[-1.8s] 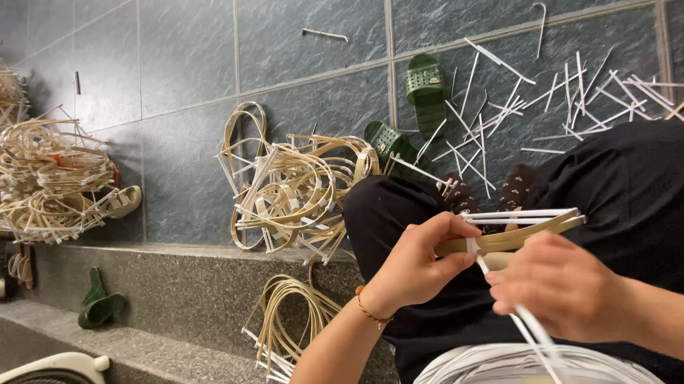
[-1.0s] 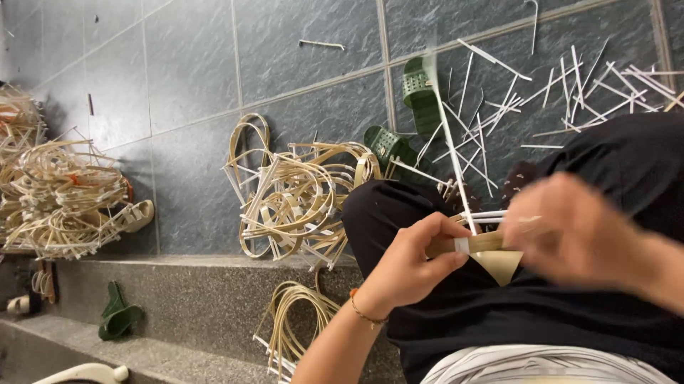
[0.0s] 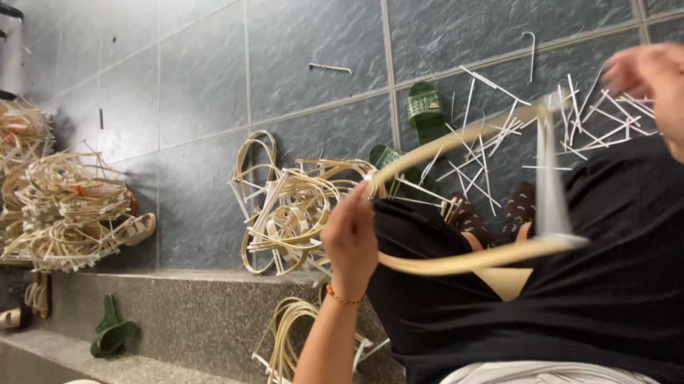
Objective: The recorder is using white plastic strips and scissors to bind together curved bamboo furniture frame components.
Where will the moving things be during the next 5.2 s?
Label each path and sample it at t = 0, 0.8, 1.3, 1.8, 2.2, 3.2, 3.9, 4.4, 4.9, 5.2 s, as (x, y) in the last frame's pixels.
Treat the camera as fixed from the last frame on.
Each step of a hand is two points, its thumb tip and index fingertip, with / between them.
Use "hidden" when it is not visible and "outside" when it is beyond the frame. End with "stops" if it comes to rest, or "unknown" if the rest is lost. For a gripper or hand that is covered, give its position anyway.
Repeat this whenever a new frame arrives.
curved bamboo frame with white crossbars: (460, 197) (445, 195) (487, 197) (482, 190) (469, 189) (481, 187) (492, 187) (498, 188) (513, 193) (507, 191)
long white plastic strip: (517, 188) (510, 98) (585, 152) (580, 162) (588, 185) (618, 253) (628, 244) (609, 219) (610, 209) (601, 222)
left hand: (384, 210)/(382, 202) (450, 230)/(467, 225) (467, 231)/(481, 235) (473, 236)/(485, 238) (472, 240)/(483, 246) (476, 235)/(489, 237) (482, 236)/(493, 234) stops
right hand: (643, 56)/(613, 65) (567, 192)/(546, 194) (493, 227)/(490, 218) (486, 234)/(481, 226) (483, 237)/(475, 226) (486, 231)/(473, 217) (490, 234)/(487, 218) (493, 242)/(490, 232) (480, 236)/(485, 224) (484, 230)/(484, 225)

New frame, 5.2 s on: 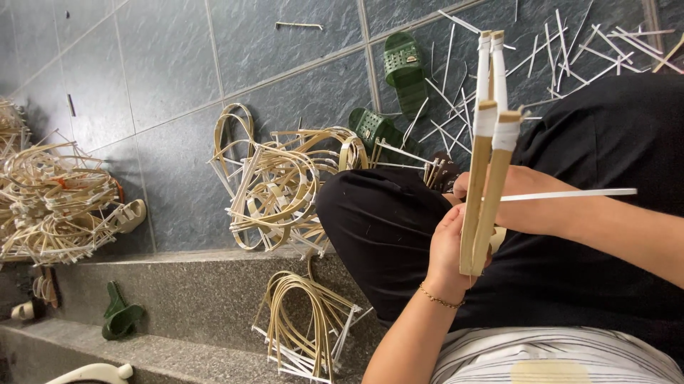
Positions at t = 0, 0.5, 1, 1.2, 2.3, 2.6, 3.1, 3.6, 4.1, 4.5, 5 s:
curved bamboo frame with white crossbars: (489, 160) (461, 161) (455, 165) (443, 164) (456, 168) (476, 161) (432, 122) (408, 149) (459, 166) (437, 195) (409, 188)
long white plastic strip: (588, 193) (566, 203) (561, 218) (572, 121) (559, 138) (578, 123) (546, 215) (512, 195) (591, 277) (588, 297) (594, 267)
green-handled scissors: hidden hidden hidden hidden hidden hidden hidden hidden (683, 287) outside (649, 309)
left hand: (466, 206)/(480, 207) (464, 210)/(480, 214) (461, 208)/(476, 208) (460, 203)/(474, 211) (462, 210)/(477, 209) (462, 208)/(474, 202) (451, 194)/(462, 190) (476, 189)/(490, 185) (511, 201)/(522, 174) (504, 207)/(524, 196) (508, 210)/(548, 206)
right hand: (462, 208)/(463, 201) (477, 219)/(473, 206) (471, 219)/(466, 207) (475, 201)/(475, 187) (473, 213)/(483, 207) (488, 237)/(491, 229) (484, 281)/(467, 257) (590, 251)/(588, 291) (677, 328)/outside (680, 288)/(674, 267) (676, 316)/(623, 321)

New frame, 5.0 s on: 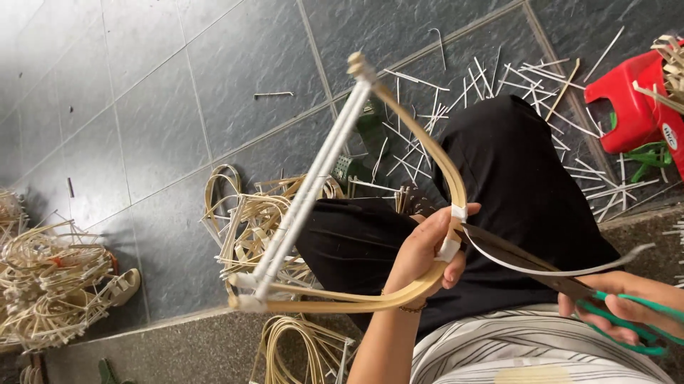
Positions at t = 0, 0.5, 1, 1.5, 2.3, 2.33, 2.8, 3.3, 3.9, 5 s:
curved bamboo frame with white crossbars: (369, 208) (422, 222) (394, 182) (406, 183) (413, 162) (419, 160) (437, 147) stops
long white plastic strip: (556, 273) (547, 256) (616, 304) outside hidden hidden hidden hidden hidden hidden
green-handled scissors: (577, 290) (576, 288) outside (670, 316) hidden hidden hidden hidden hidden hidden
long white plastic strip: hidden hidden hidden hidden (574, 147) (576, 151) (599, 146) (568, 182) (395, 153) (388, 186)
left hand: (441, 213)/(473, 207) (482, 224)/(492, 218) (447, 204)/(462, 205) (389, 192)/(397, 195) (420, 189)/(412, 189) (421, 188)/(416, 185) (380, 153)/(405, 135) (353, 187)/(397, 152) (362, 210)/(401, 178) (403, 217)/(426, 203)
right hand: (600, 294)/(572, 312) (576, 298)/(575, 304) (661, 308)/(682, 284) (624, 223)/(628, 220) (574, 208)/(586, 214) (574, 209)/(584, 217) (590, 226)/(599, 224) (529, 165)/(520, 164) (433, 235)/(433, 230) (424, 205)/(436, 198)

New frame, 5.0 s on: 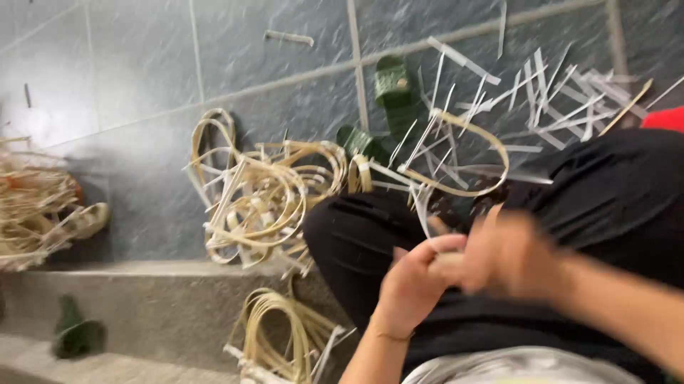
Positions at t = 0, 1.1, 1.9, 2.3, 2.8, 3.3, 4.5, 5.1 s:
curved bamboo frame with white crossbars: (460, 155) (460, 155) (460, 155) (460, 155) (460, 157) (461, 214) (471, 238) (471, 237)
long white plastic strip: (425, 213) hidden (555, 262) (554, 48) (572, 70) (568, 97) (492, 321) (489, 320)
left hand: (444, 259)/(468, 239) (427, 269)/(450, 238) (473, 243)/(480, 234) (473, 164)/(478, 164) (499, 185)/(494, 183) (434, 242)/(431, 224) (446, 254)/(448, 234) (444, 255)/(445, 228)
right hand: (468, 246)/(482, 238) (481, 237)/(477, 236) (492, 215)/(495, 214) (560, 86)/(540, 96) (566, 85)/(549, 87) (491, 155)/(479, 153) (462, 263)/(468, 266) (460, 268)/(466, 268)

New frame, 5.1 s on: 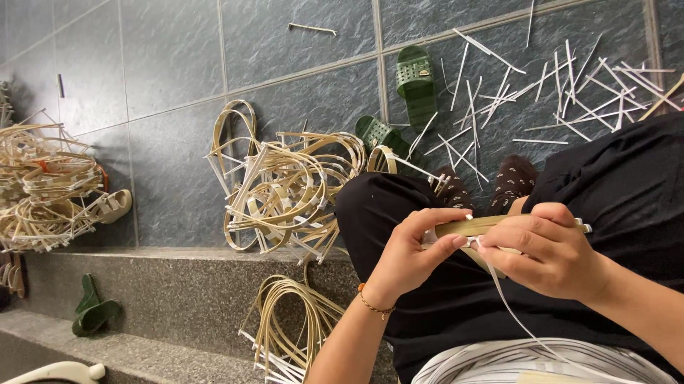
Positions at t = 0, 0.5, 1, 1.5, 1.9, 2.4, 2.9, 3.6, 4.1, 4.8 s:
curved bamboo frame with white crossbars: (494, 226) (471, 238) (510, 244) (508, 233) (506, 245) (483, 231) (504, 250) (500, 240) (511, 237) (430, 180)
long white plastic strip: (511, 309) (588, 251) (462, 177) (517, 321) (473, 152) (486, 267) (464, 168) (536, 306) (434, 172) (500, 222)
left hand: (465, 242)/(467, 215) (466, 248)/(475, 225) (472, 258)/(473, 235) (471, 248)/(474, 230) (478, 272)/(476, 248) (466, 244)/(469, 224) (478, 272)/(474, 239) (473, 262)/(469, 241) (467, 255)/(476, 226) (432, 222)/(448, 219)
right hand: (481, 256)/(488, 255) (480, 248)/(488, 242) (466, 223)/(480, 230) (493, 307)/(488, 290) (465, 195)/(469, 216) (492, 257)/(484, 254) (457, 211)/(473, 223) (507, 286)/(503, 275) (453, 215)/(465, 232) (553, 225)/(549, 243)

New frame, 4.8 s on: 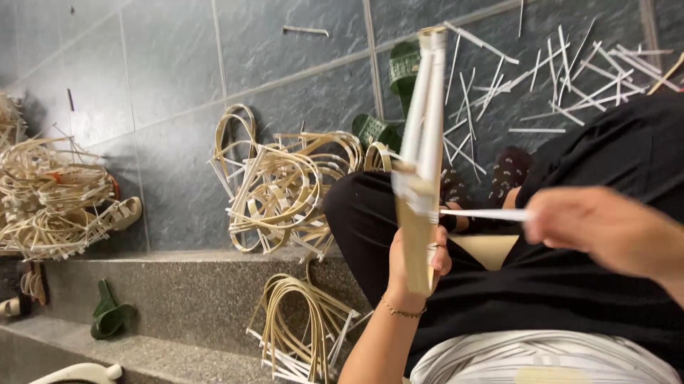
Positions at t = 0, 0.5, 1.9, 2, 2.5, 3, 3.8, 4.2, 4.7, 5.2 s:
curved bamboo frame with white crossbars: (421, 176) (447, 186) (487, 177) (488, 171) (456, 168) (460, 169) (480, 173) (482, 164) (469, 167) (407, 159)
long white plastic strip: (492, 214) (478, 184) (455, 178) (454, 178) (474, 176) (483, 180) (497, 187) (493, 188) (480, 190) (520, 257)
left hand: (424, 218)/(439, 214) (446, 228)/(461, 222) (455, 219)/(471, 222) (456, 218)/(471, 222) (458, 219)/(470, 217) (463, 220)/(470, 222) (462, 233)/(470, 226) (455, 221)/(468, 225) (460, 218)/(472, 217) (468, 196)/(480, 195)
right hand: (543, 214)/(542, 233) (469, 211)/(470, 203) (460, 208)/(465, 198) (460, 213)/(466, 202) (463, 209)/(463, 199) (468, 208)/(473, 202) (478, 253)/(471, 244) (482, 244)/(472, 240) (489, 264)/(480, 258) (584, 282)/(574, 291)

